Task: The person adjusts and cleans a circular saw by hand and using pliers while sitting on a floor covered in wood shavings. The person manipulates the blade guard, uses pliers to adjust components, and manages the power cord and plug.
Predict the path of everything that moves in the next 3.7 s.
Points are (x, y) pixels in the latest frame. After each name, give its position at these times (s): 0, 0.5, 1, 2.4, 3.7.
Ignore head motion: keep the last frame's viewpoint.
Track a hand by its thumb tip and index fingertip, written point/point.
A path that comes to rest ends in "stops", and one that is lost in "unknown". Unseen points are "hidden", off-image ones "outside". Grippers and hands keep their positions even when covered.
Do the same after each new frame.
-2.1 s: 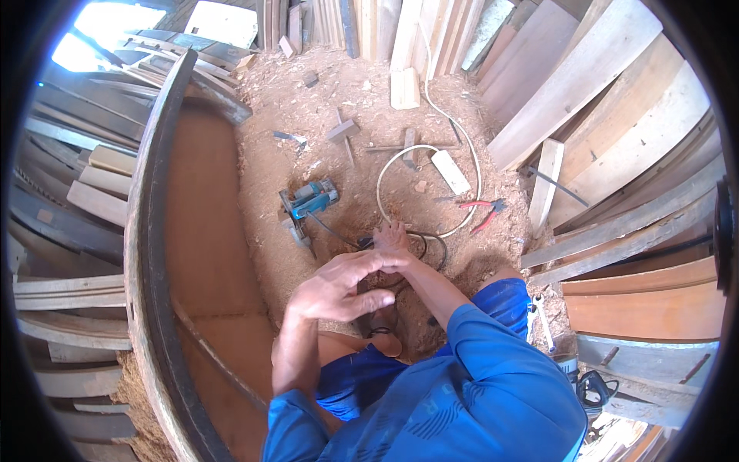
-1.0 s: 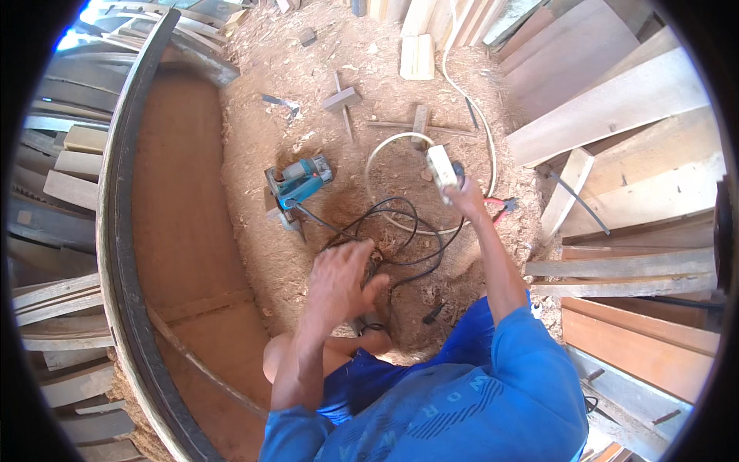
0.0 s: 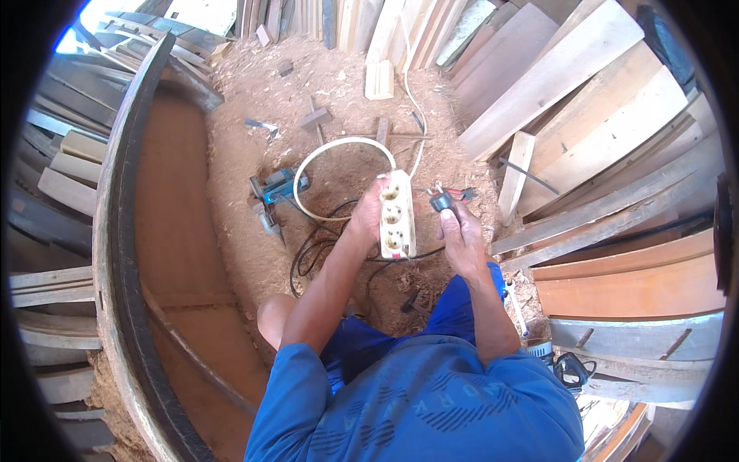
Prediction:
white power strip: (396, 215) (395, 222) (381, 224) (357, 204) (392, 186)
black power cord with plug: (441, 202) (422, 208) (409, 197) (374, 212) (413, 194)
left hand: (387, 176)/(408, 180) (403, 194)/(398, 186) (363, 183)/(362, 180) (340, 185)/(362, 189) (267, 184)/(266, 169)
right hand: (450, 209)/(443, 201) (428, 211)/(418, 218) (409, 204)/(410, 211) (386, 227)/(388, 213) (308, 176)/(305, 189)

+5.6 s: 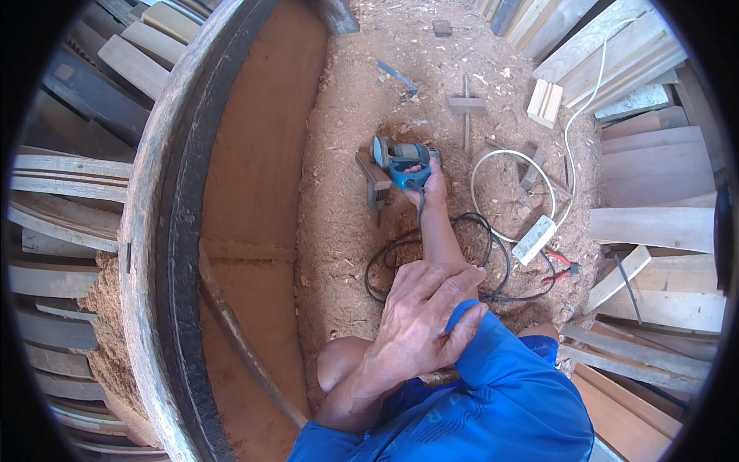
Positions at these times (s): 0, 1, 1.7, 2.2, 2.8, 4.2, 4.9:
left hand: (482, 311)/(478, 273) (488, 318)/(491, 281) (491, 322)/(493, 287) unknown

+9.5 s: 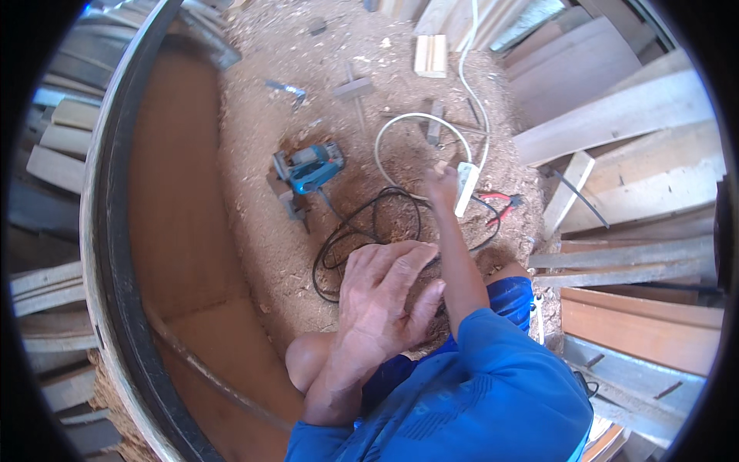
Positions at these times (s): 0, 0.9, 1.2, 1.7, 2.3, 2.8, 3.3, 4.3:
white power strip: (465, 188) (410, 211) (425, 224) (343, 198) (465, 252) (505, 220) (518, 229) (518, 229)
black power cord with plug: (483, 202) (458, 236) (458, 242) (535, 216) (461, 215) stops
left hand: (436, 285)/(431, 249) (453, 203)/(440, 192) (474, 223)/(458, 206) (379, 183)/(353, 161) (442, 282)/(457, 234) (284, 309)/(312, 305) (375, 309)/(366, 274) (398, 287)/(394, 253)
right hand: (429, 168)/(444, 168) (468, 260)/(478, 234) (463, 261)/(463, 244) (538, 234)/(534, 224) (507, 179)/(498, 182) (558, 209)/(562, 209) (465, 155)/(462, 154) (480, 122)/(485, 112)

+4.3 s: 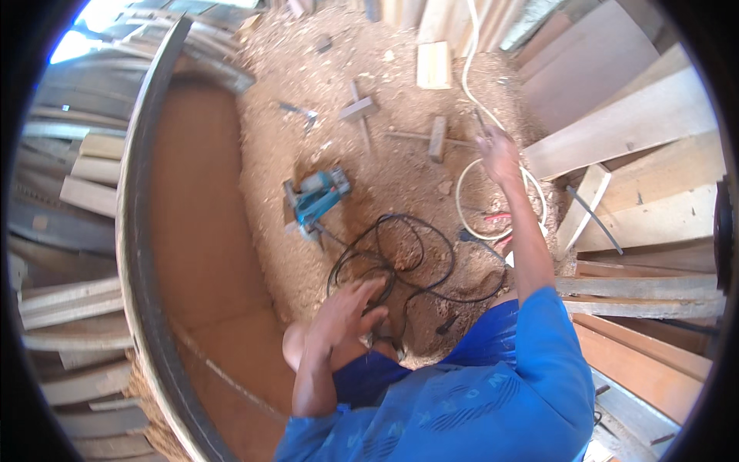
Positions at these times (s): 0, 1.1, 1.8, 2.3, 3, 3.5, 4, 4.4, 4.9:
teal power router with wooden fence: (318, 198) (311, 205) (304, 275) (339, 291) (352, 325) (340, 313) (360, 312) (382, 326) (373, 332)
left hand: (383, 313)/(382, 282) (311, 188)/(311, 187) (299, 249)/(303, 232) (318, 272)/(331, 259) (290, 304)/(311, 294) (292, 318)/(304, 305) (326, 336)/(329, 328) (326, 372)/(334, 357) (309, 356)/(320, 336)
right hand: (481, 138)/(487, 126) (528, 282)/(533, 281) (410, 248)/(417, 225) (405, 272)/(379, 234) (391, 312)/(393, 269) (379, 299)/(378, 270) (377, 299)/(377, 275) (409, 260)/(412, 246) (433, 238)/(440, 236)

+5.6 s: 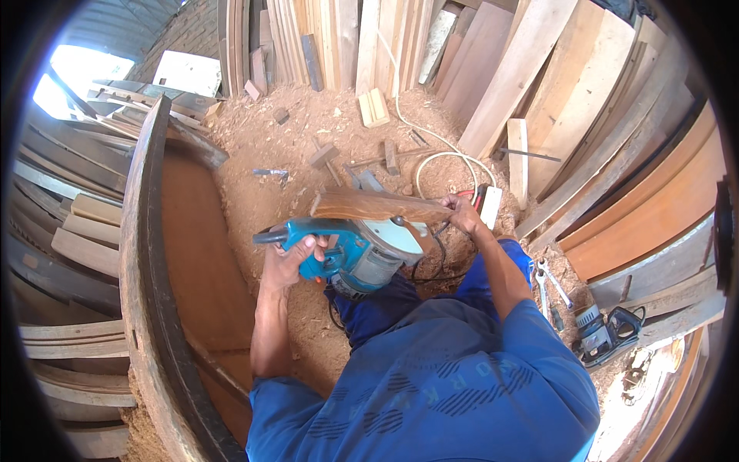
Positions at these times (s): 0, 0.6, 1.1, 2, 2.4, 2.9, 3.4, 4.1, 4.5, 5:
black power cord with plug: (427, 266) (432, 227) (438, 242) (451, 249) (404, 266) (325, 254) (338, 245) (288, 308) (287, 276) (293, 258)
teal power router with wooden fence: (360, 247) (349, 238) (340, 233) (342, 236) (349, 241) (356, 229) (359, 233) (351, 250) (349, 237) (352, 225)
left hand: (312, 238)/(319, 239) (286, 213)/(295, 219) (284, 202)/(290, 207) (283, 206)/(288, 213) (310, 217)/(310, 217) (326, 255)/(318, 234) (317, 257)/(311, 240) (284, 285)/(287, 261) (275, 251)/(286, 245) (302, 264)/(303, 230)
right hand: (436, 211)/(441, 210) (450, 239)/(451, 245) (457, 258)/(465, 265) (471, 262)/(465, 257) (411, 277)/(393, 263) (326, 258)/(329, 245) (309, 282)/(316, 266) (291, 321)/(291, 304) (286, 287)/(283, 264) (299, 260)/(295, 249)

